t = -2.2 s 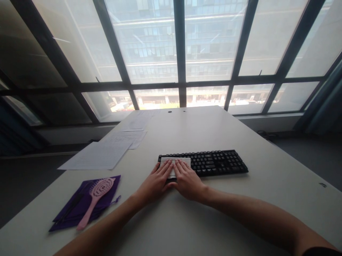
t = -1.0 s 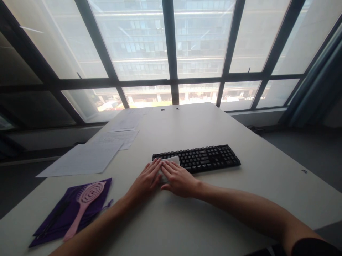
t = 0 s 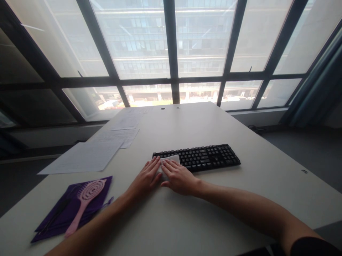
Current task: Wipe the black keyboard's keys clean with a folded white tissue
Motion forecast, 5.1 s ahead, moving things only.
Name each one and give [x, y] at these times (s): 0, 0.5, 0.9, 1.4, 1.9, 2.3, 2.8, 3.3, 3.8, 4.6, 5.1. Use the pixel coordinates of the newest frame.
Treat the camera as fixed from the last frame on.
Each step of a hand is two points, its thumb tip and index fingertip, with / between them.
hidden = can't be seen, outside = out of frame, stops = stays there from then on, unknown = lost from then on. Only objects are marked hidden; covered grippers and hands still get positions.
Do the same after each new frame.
folded white tissue: [166, 165] [166, 166] [166, 166] [172, 166] [177, 164] [178, 165] [178, 163] [174, 157] stops
left hand: [161, 173]/[162, 160] [163, 174]/[165, 160] [161, 174]/[166, 161] [169, 173]/[174, 161] [175, 170]/[181, 159] [173, 171]/[180, 161] [177, 168]/[178, 158] [174, 159]/[174, 151] [173, 157]/[176, 156] [178, 173]/[179, 151] [178, 173]/[180, 152]
right hand: [159, 187]/[160, 165] [160, 185]/[162, 164] [163, 180]/[165, 162] [172, 177]/[171, 161] [177, 176]/[178, 160] [178, 175]/[177, 160] [178, 172]/[178, 159] [173, 162]/[174, 152] [175, 159]/[177, 156] [176, 159]/[174, 149] [176, 158]/[175, 150]

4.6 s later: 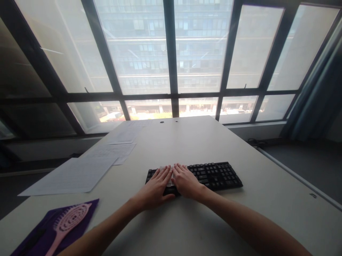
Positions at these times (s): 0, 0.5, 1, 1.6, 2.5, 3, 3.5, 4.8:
folded white tissue: [172, 175] [171, 175] [172, 176] [176, 181] [178, 181] [178, 180] [178, 180] [181, 174]
left hand: [173, 195]/[175, 169] [174, 194]/[176, 170] [175, 193]/[176, 170] [178, 201]/[177, 176] [182, 201]/[179, 175] [183, 199]/[179, 176] [179, 197]/[180, 176] [183, 182]/[182, 168]
right hand: [171, 178]/[170, 167] [171, 178]/[171, 167] [170, 179]/[172, 166] [170, 200]/[174, 176] unknown

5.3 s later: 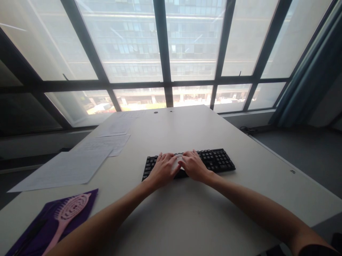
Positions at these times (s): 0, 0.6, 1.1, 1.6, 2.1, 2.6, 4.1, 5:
folded white tissue: [178, 160] [178, 161] [178, 161] [179, 163] [179, 163] [180, 166] stops
left hand: [181, 165]/[179, 158] [183, 173]/[181, 156] [183, 175]/[182, 157] [182, 174]/[182, 159] [184, 177]/[182, 161] [181, 180]/[183, 162] [181, 173]/[183, 161] [180, 174]/[186, 163]
right hand: [178, 161]/[180, 162] [176, 167]/[179, 154] [175, 168]/[178, 154] [175, 172]/[179, 156] [176, 177]/[179, 158] [178, 181]/[180, 160] [182, 174]/[180, 161] [184, 173]/[182, 162]

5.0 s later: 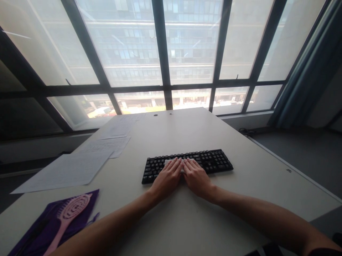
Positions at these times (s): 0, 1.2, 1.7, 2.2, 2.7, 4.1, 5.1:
folded white tissue: [181, 167] [182, 166] [182, 167] [182, 167] [182, 166] [183, 166] [191, 167]
right hand: [183, 174]/[181, 162] [182, 174]/[180, 162] [183, 174]/[180, 164] [184, 173]/[180, 164] [184, 173]/[180, 163] [184, 170]/[185, 161] [191, 172]/[185, 162]

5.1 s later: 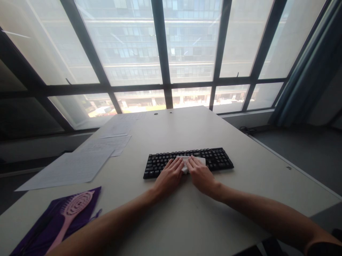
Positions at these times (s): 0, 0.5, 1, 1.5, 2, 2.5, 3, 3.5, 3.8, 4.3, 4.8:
folded white tissue: [191, 164] [193, 164] [193, 161] [195, 159] [195, 159] [197, 156] [198, 154] [197, 157] [197, 155] [198, 156] [196, 159]
right hand: [192, 169]/[185, 160] [191, 171]/[187, 160] [184, 170]/[185, 157] [185, 165]/[190, 153] [183, 165]/[185, 155] [186, 160]/[191, 150] [187, 157]/[192, 150] [186, 162]/[190, 152] [186, 158]/[190, 149] [186, 161]/[192, 151] [183, 167]/[188, 154]

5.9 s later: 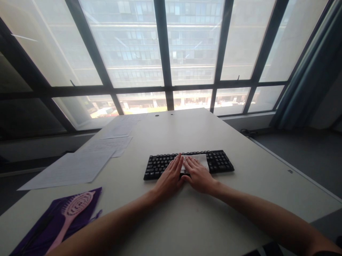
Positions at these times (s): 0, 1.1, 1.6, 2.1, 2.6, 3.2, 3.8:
folded white tissue: [194, 164] [196, 163] [200, 161] [193, 166] [196, 164] [190, 165] [165, 170]
left hand: [186, 176]/[184, 158] [186, 180]/[190, 164] [185, 178]/[188, 164] [187, 180]/[187, 161] [186, 177]/[186, 162] [183, 178]/[185, 162] [159, 187]/[158, 167]
right hand: [181, 175]/[182, 160] [183, 173]/[189, 158] [185, 169]/[194, 156] [179, 183]/[180, 163] [182, 174]/[189, 159] [179, 176]/[182, 160] [147, 191]/[155, 167]

